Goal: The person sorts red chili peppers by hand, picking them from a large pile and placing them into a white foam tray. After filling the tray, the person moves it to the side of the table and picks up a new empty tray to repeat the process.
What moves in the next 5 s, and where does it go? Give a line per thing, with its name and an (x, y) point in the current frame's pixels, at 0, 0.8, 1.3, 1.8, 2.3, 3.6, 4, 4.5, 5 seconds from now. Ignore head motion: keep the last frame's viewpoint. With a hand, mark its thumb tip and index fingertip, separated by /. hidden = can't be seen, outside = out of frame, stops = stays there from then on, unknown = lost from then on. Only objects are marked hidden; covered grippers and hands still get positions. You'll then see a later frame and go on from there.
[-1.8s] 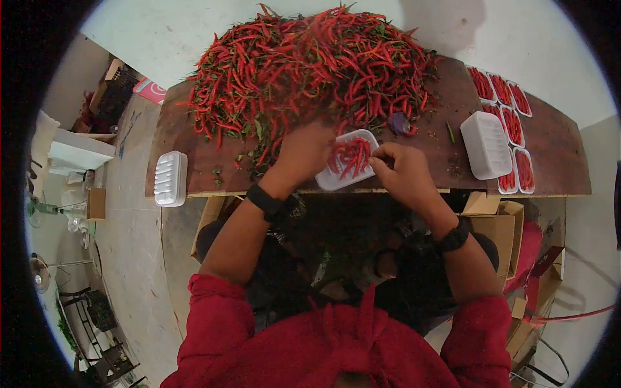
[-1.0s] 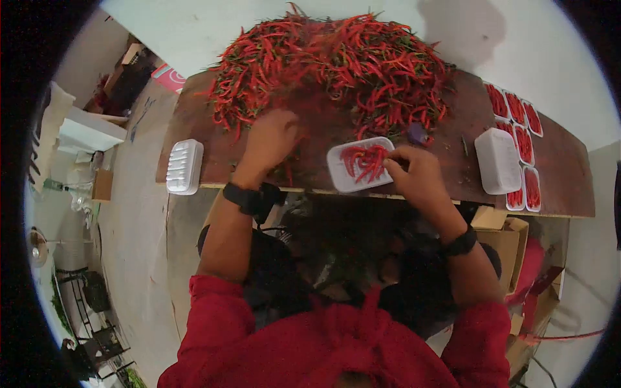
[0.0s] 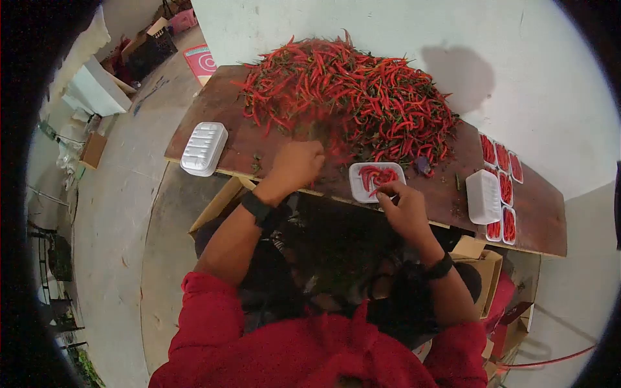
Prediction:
red chili pepper: (312, 181) (362, 193) (358, 202) (369, 197) (367, 201) hidden hidden hidden hidden
left hand: (322, 157)/(318, 154) (354, 191)/(353, 188) (321, 171)/(313, 170) (365, 194)/(363, 191) (365, 195)/(363, 193) (376, 177)/(375, 171) (375, 175)/(375, 168) (377, 176)/(376, 170) (370, 172)/(369, 165)
right hand: (380, 196)/(384, 192) (368, 197)/(371, 191) (363, 204)/(369, 204) (371, 198)/(367, 195) (368, 209)/(368, 208) (401, 185)/(399, 186) stops

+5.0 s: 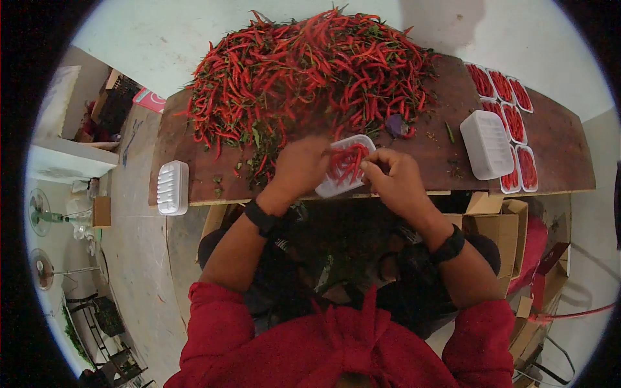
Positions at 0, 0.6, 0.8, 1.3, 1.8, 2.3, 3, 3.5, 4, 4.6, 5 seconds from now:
red chili pepper: hidden hidden hidden hidden hidden hidden hidden hidden (276, 166) (316, 201) (317, 207)
left hand: (327, 158)/(325, 150) (335, 162)/(332, 153) (336, 161)/(332, 152) (329, 158)/(326, 150) (335, 163)/(341, 153) (332, 160)/(334, 151) (269, 167)/(268, 161) (304, 172)/(308, 154) (266, 170)/(270, 159) (307, 211)/(314, 198) (305, 217)/(312, 206)
right hand: (363, 164)/(364, 166) (365, 164)/(365, 167) (364, 163)/(365, 166) (365, 161)/(365, 163) (364, 160)/(365, 163) (364, 160)/(365, 163) (367, 152)/(369, 157) (376, 152)/(376, 154) (371, 159)/(370, 160) (324, 202)/(327, 200) (324, 207)/(328, 207)

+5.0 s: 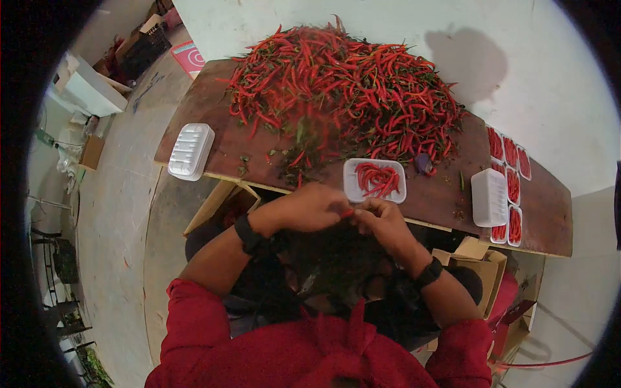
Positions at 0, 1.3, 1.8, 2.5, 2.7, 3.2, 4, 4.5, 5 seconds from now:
white foam tray of chilies: (375, 180) (375, 180) (375, 180) (376, 182) (378, 182) (377, 182) (373, 183) (375, 178) (419, 169)
red chili pepper: (347, 212) (356, 197) (365, 181) hidden hidden hidden hidden hidden hidden
left hand: (337, 219)/(344, 211) (356, 207)/(357, 199) (363, 190)/(362, 180) (373, 185)/(376, 169) (376, 184)/(379, 168) (375, 179)/(377, 166) (353, 168)/(357, 153) (351, 162)/(355, 148) (362, 171)/(367, 153)
right hand: (355, 214)/(354, 216) (359, 221)/(360, 216) (366, 213)/(367, 212) (402, 193)/(403, 193) (401, 191)/(403, 191) (403, 189)/(405, 188) (403, 191)/(409, 185) (401, 190)/(404, 187) (447, 192)/(445, 192)

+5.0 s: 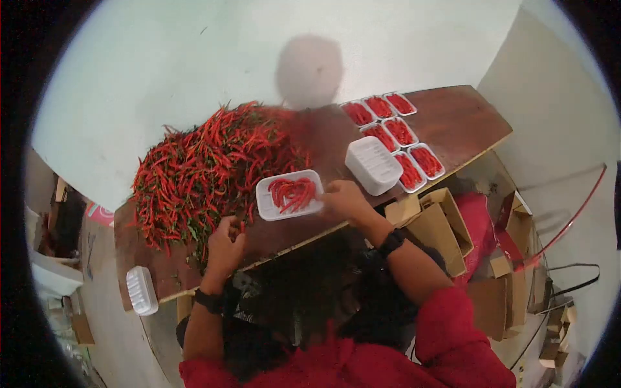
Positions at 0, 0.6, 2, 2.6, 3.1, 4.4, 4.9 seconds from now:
white foam tray of chilies: (289, 195) (412, 122) (418, 133) (419, 126) stops
red chili pepper: (240, 227) (258, 239) (264, 236) hidden hidden (267, 243) (267, 246)
left hand: (240, 234)/(235, 218) (260, 245)/(256, 232) (270, 242)/(263, 230) (268, 244)/(262, 229) (258, 252)/(257, 241) (267, 252)/(266, 236) (266, 255)/(268, 238)
right hand: (320, 195)/(323, 195) (428, 138)/(428, 139) (429, 145)/(430, 149) (407, 128)/(411, 133) (370, 154)/(376, 147) (365, 159)/(370, 159) (360, 163)/(368, 162)

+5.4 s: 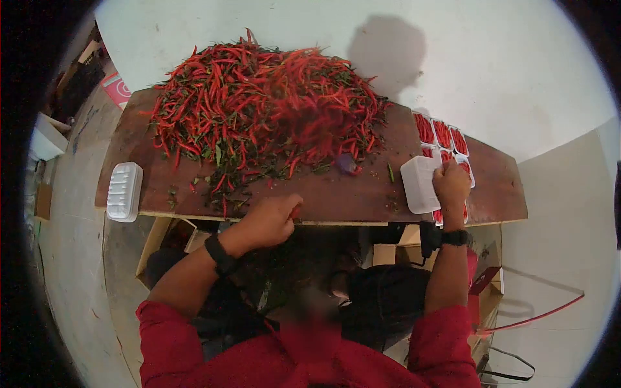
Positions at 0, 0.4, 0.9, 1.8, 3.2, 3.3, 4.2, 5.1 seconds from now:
white foam tray: (421, 175) (361, 152) (281, 195) (281, 197) (282, 198) (281, 199) (275, 201) (282, 206)
red chili pepper: (295, 210) (274, 186) (252, 198) (282, 214) (286, 215) (285, 216) (273, 218) hidden
left hand: (289, 219)/(297, 203) (272, 193)/(277, 172) (259, 204)/(264, 186) (277, 212)/(280, 205) (278, 213)/(280, 207) (278, 215)/(279, 208) (274, 219)/(267, 216) (269, 200)/(268, 191)
right hand: (440, 170)/(444, 169) (373, 175)/(376, 167) (293, 221)/(290, 216) (412, 204)/(432, 178) (415, 189)/(442, 177) (411, 188)/(435, 176) (307, 221)/(305, 202) (304, 220)/(314, 215)

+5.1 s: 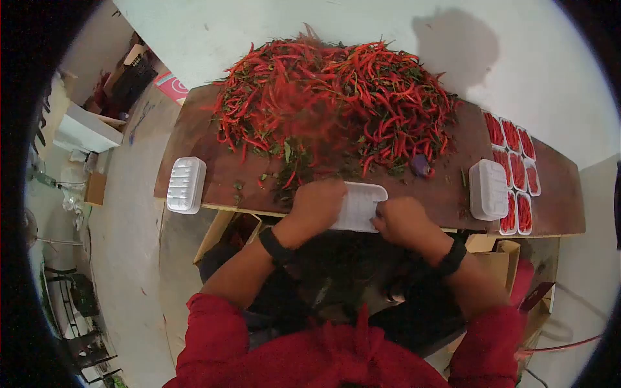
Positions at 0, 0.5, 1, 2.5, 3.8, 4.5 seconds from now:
red chili pepper: hidden hidden hidden (352, 210) (335, 196) (349, 192)
left hand: (340, 200)/(339, 190) (340, 201)/(338, 191) (288, 181)/(281, 176) (344, 217)/(341, 208) (344, 199)/(334, 194) (349, 198)/(338, 196)
right hand: (375, 222)/(385, 218) (376, 218)/(386, 213) (377, 218)/(386, 212) (369, 214)/(372, 210) (377, 191)/(381, 185) (366, 195)/(370, 190)

